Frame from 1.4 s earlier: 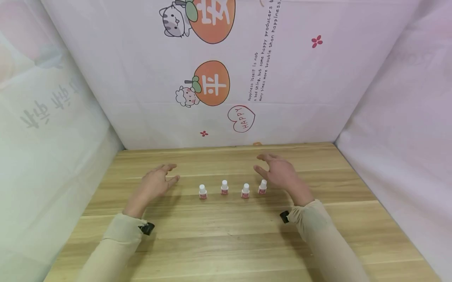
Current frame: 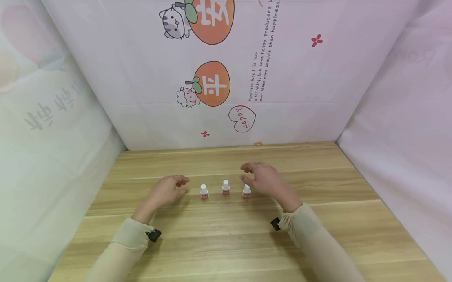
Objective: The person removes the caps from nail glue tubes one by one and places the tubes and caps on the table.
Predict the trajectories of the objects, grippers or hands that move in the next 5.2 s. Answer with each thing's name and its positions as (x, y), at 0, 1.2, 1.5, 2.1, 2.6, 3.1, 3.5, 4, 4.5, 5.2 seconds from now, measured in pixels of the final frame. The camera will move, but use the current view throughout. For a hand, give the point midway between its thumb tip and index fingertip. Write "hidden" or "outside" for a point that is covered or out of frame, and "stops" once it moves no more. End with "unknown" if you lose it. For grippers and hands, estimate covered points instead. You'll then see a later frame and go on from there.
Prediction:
left hand: (193, 185) (198, 190) (199, 191) (202, 196) (204, 198) stops
right hand: (246, 173) (231, 187) (227, 189) (224, 193) (219, 194) (216, 194) (215, 193) (211, 192) (208, 190) (207, 190)

